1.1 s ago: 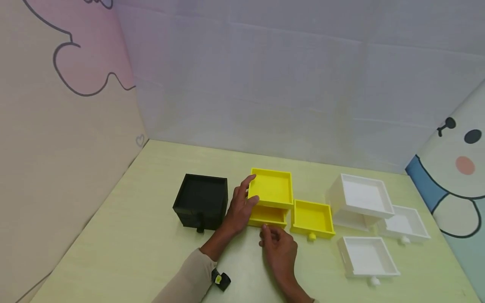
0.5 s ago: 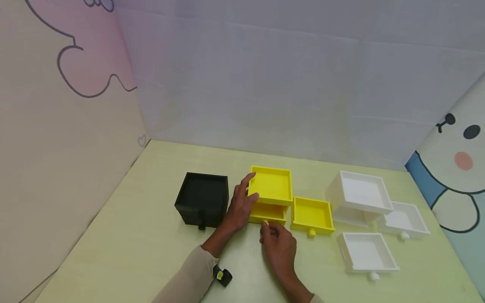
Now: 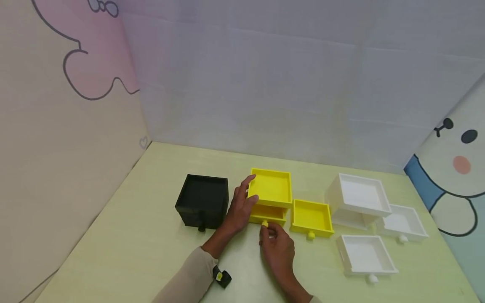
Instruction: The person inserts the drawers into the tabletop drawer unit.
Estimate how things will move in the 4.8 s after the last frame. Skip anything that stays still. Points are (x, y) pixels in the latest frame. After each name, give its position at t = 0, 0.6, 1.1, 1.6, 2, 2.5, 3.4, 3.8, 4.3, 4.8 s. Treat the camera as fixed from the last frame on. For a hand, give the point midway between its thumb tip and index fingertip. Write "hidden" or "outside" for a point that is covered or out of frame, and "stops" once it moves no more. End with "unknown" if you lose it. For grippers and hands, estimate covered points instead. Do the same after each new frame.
right hand: (261, 226) (263, 224) (263, 223) (262, 224) (262, 223) (262, 223) (266, 225) (272, 227) (290, 236) (306, 240)

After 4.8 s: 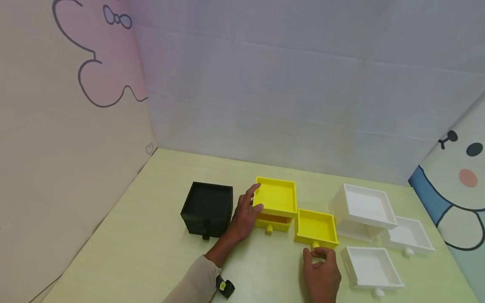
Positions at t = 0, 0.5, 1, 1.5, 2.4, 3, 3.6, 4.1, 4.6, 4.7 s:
right hand: (310, 250) (318, 247) (319, 244) (317, 242) (311, 243) (311, 245) (308, 245) (310, 248) (315, 253) (315, 254)

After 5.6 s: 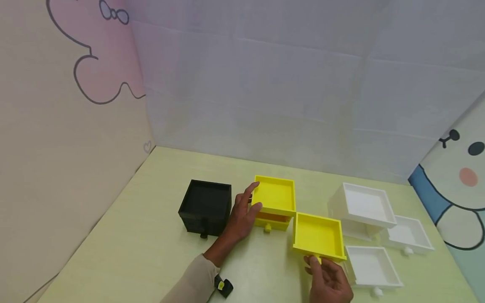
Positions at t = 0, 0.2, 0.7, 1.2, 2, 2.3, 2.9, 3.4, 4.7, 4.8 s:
yellow drawer with knob: (319, 236) (321, 237) (313, 241) (306, 246) (298, 246) (293, 246) (282, 243) (277, 241) (273, 238) hidden
right hand: (316, 258) (318, 259) (312, 265) (304, 270) (296, 270) (291, 270) (281, 266) (275, 263) (270, 261) unknown

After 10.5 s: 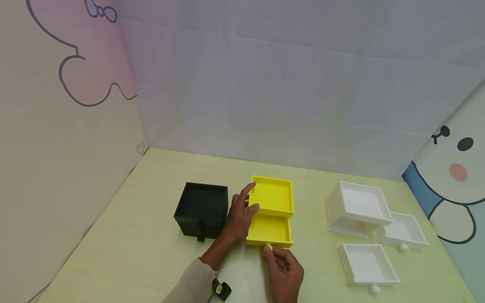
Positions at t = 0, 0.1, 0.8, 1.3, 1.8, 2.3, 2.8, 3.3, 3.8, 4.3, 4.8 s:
right hand: (266, 249) (266, 249) (264, 247) (265, 245) (266, 243) (266, 241) (265, 240) (265, 238) (265, 236) stops

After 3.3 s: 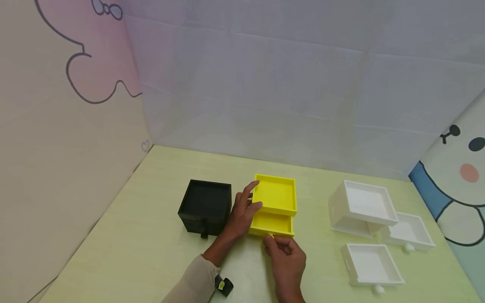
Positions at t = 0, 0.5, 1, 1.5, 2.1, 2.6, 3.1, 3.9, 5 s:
left hand: (258, 192) (257, 193) (258, 192) (258, 192) (257, 192) (257, 193) (258, 193) (258, 193) (258, 178)
right hand: (268, 236) (268, 234) (268, 233) (268, 232) (268, 229) (268, 226) (269, 224) (269, 220) (286, 228)

